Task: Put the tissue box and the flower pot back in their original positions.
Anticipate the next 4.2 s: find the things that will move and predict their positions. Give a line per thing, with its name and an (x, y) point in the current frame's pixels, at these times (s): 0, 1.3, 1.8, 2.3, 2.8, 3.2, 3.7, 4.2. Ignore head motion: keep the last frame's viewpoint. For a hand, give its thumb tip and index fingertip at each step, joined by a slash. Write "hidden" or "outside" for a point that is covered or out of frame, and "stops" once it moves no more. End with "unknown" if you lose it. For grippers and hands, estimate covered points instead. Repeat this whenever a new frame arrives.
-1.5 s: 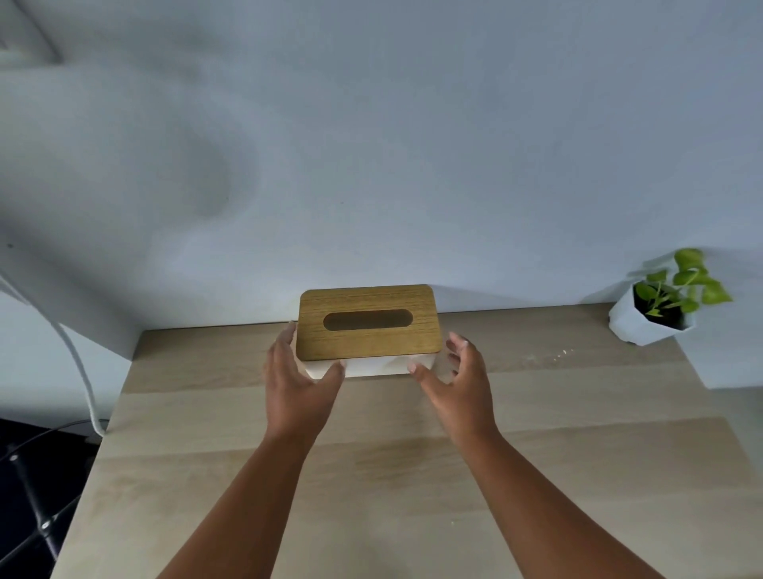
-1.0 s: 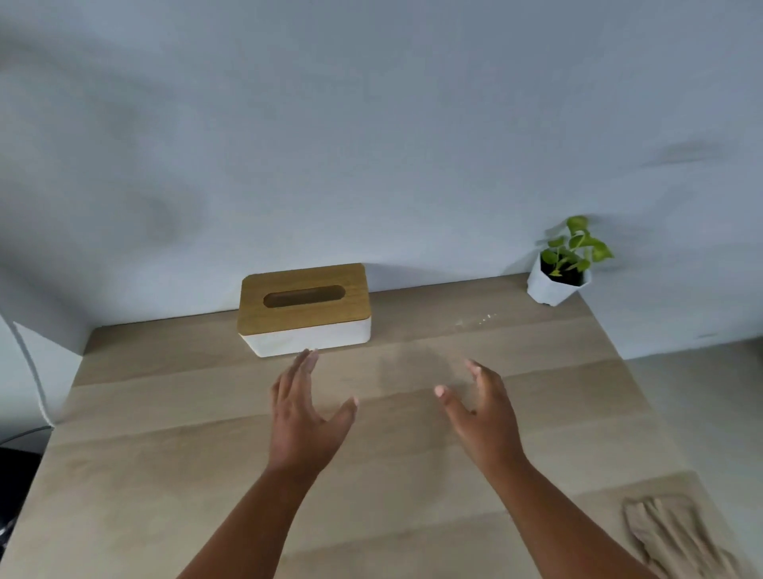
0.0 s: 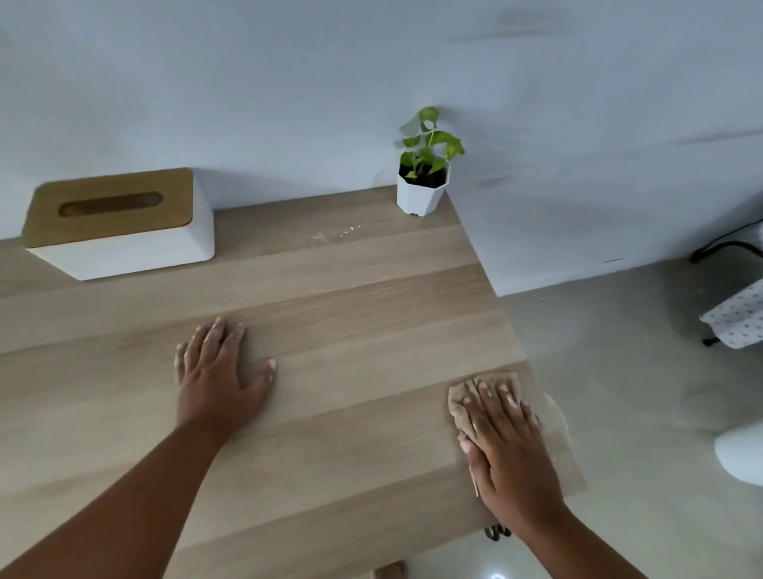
beige cleaning cloth: (501, 424) (352, 234) (363, 277) (296, 219) (311, 262) (256, 249) (331, 231) (371, 258)
right hand: (470, 443)/(469, 400) (326, 240)/(334, 216) (347, 292)/(352, 265) (271, 226)/(283, 209) (299, 281)/(304, 258) (242, 268)/(243, 247) (313, 244)/(323, 222) (367, 274)/(372, 251)

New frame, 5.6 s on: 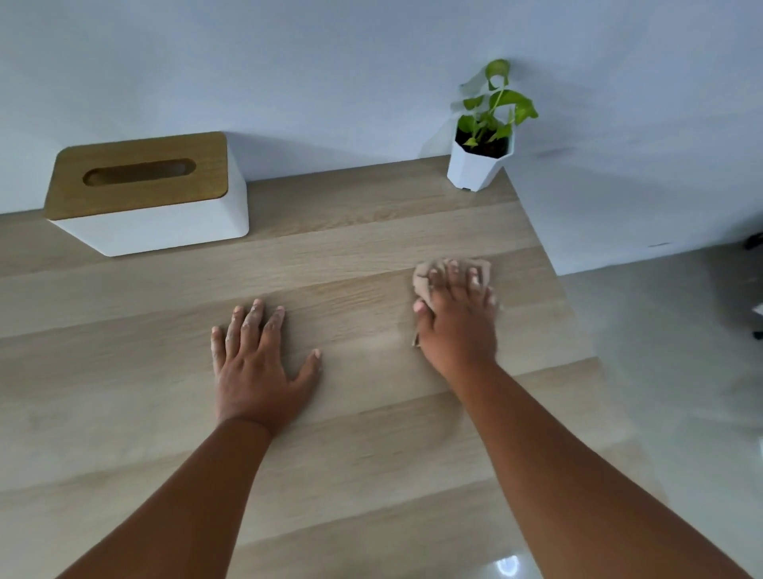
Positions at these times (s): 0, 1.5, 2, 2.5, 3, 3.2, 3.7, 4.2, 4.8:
beige cleaning cloth: (453, 294) (612, 450) (587, 433) stops
white flower pot with green plant: (480, 154) (480, 154) (480, 154) (480, 154) (483, 154) (483, 152) (465, 159) (386, 168) (301, 180)
right hand: (423, 306)/(437, 271) (552, 444)/(558, 400) (458, 339)/(494, 295) (439, 210)/(522, 169) (449, 157)/(513, 142) (452, 155)/(504, 140) (435, 167)/(488, 144) (359, 188)/(411, 154) (278, 203)/(325, 163)

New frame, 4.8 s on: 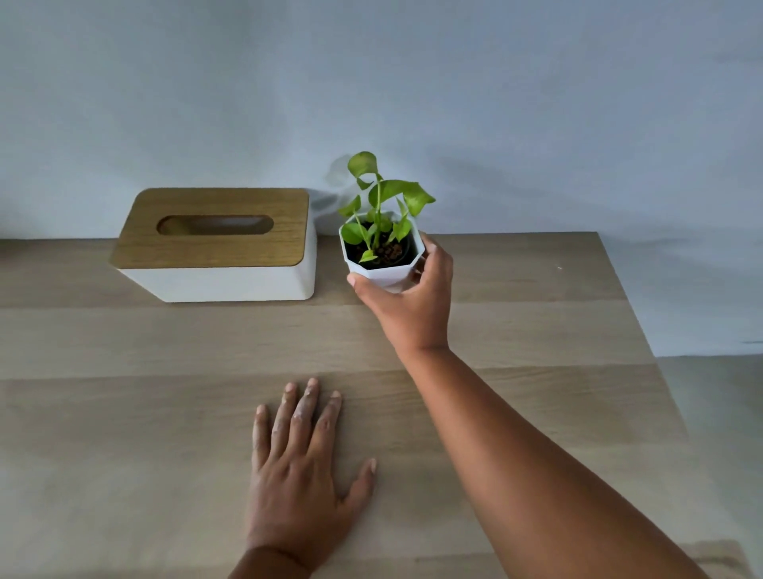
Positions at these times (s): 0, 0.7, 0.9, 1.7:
white flower pot with green plant: (381, 252) (352, 241) stops
right hand: (354, 278)/(412, 237) (322, 269)/(377, 227) (321, 267)/(375, 226) (322, 280)/(392, 232)

